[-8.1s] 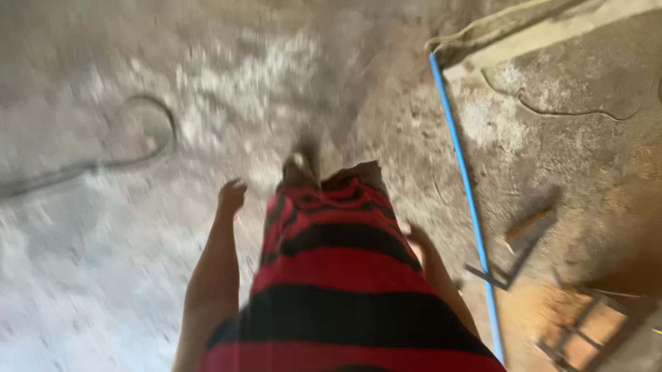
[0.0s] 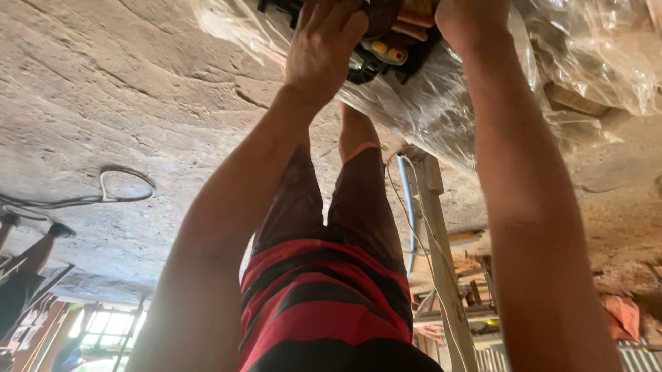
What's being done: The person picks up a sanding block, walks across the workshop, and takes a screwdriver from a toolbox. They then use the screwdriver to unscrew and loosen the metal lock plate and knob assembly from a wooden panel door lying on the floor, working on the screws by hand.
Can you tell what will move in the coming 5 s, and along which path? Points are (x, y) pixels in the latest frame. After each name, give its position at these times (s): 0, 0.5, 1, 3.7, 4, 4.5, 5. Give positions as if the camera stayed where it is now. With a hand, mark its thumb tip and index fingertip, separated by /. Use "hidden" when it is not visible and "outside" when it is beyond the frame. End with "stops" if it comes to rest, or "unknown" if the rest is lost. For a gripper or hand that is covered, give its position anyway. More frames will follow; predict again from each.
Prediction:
grey and orange handled screwdriver: hidden hidden hidden hidden (378, 68) (302, 160) (285, 143)
clear blue handled screwdriver: hidden hidden (529, 46) hidden (264, 130) (264, 121) (265, 113)

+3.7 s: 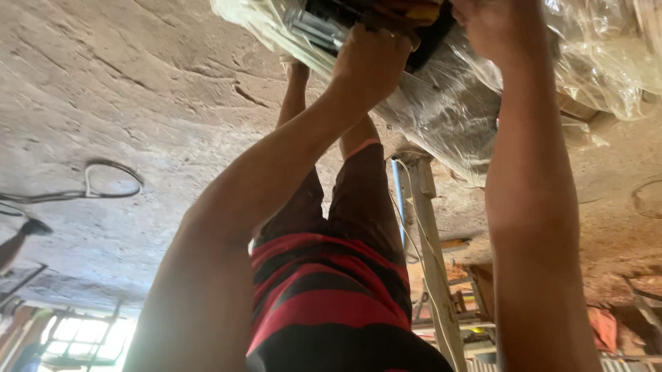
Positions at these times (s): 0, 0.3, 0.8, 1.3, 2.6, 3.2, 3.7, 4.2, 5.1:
grey and orange handled screwdriver: hidden (406, 52) (313, 150) (299, 130) (145, 348) (198, 355) (234, 348) (239, 348) (266, 361)
clear blue handled screwdriver: hidden (283, 110) (281, 103) (280, 97) (155, 353) (206, 355) hidden hidden (268, 362)
left hand: (394, 62)/(393, 45) (359, 94)/(360, 59) (346, 122)/(347, 117) (307, 99)/(317, 109) (140, 362)/(134, 351) (203, 356)/(200, 352) (228, 349)/(232, 345) (237, 348)/(238, 344) (263, 360)/(264, 359)
right hand: outside/(468, 9) (470, 90)/(461, 92) (422, 47)/(425, 36) (412, 45)/(426, 9) (152, 345)/(161, 337) (181, 360)/(186, 351) (157, 332)/(153, 331) (183, 348)/(182, 344) (219, 355)/(220, 353)

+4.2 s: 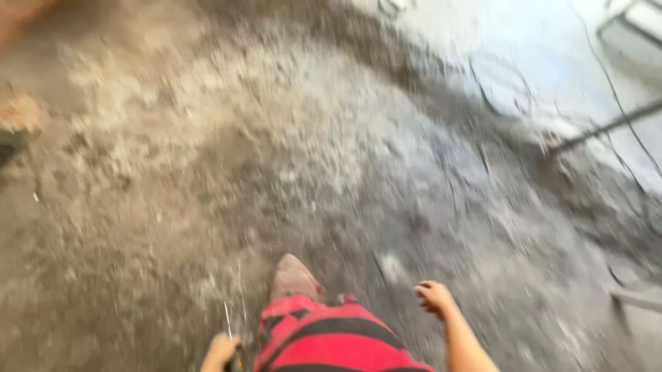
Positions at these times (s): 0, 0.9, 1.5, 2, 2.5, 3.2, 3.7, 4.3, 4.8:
grey and orange handled screwdriver: (233, 349) (239, 48) outside outside outside outside outside outside outside
clear blue handled screwdriver: hidden (233, 43) outside hidden hidden hidden outside outside outside
left hand: (246, 325)/(244, 331) (252, 46)/(248, 52) outside outside outside outside outside outside outside
right hand: (408, 285)/(410, 285) (371, 85)/(371, 88) outside outside unknown

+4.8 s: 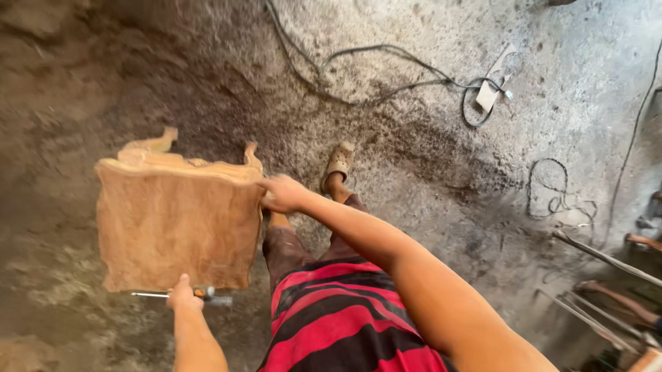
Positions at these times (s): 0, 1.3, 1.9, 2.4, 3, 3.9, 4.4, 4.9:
grey and orange handled screwdriver: (191, 293) outside outside outside outside outside outside outside
clear blue handled screwdriver: (210, 301) hidden outside outside outside hidden hidden hidden
left hand: (180, 259)/(170, 273) outside outside outside outside unknown

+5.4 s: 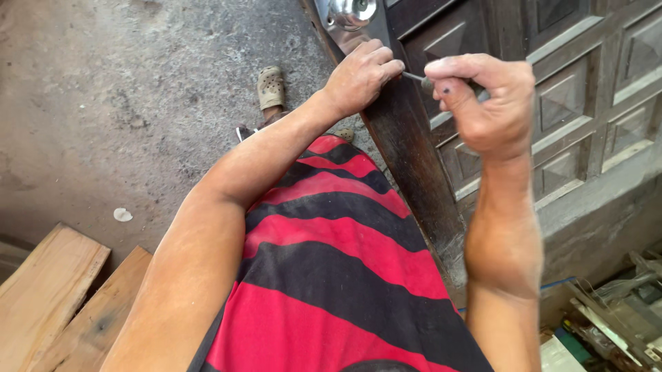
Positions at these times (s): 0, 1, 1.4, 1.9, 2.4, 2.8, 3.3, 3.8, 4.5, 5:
grey and orange handled screwdriver: (430, 84) (451, 87) (462, 72) (463, 56) (455, 66) (456, 67) (492, 63) (483, 70) (468, 80) (467, 62)
left hand: (394, 76)/(397, 73) (404, 72)/(404, 69) (411, 67)/(420, 62) (419, 64)/(422, 60) (420, 64)/(422, 58) (429, 62)/(429, 52) (415, 61)/(426, 57) (409, 65)/(409, 63) (410, 70)/(410, 66) (421, 59)/(420, 58)
right hand: (436, 68)/(435, 47) (475, 104)/(476, 82) (482, 92)/(493, 76) (481, 59)/(497, 29) (475, 52)/(502, 23) (451, 64)/(484, 20) (514, 59)/(527, 44) (508, 60)/(514, 54) (475, 65)/(491, 38) (465, 77)/(483, 66)

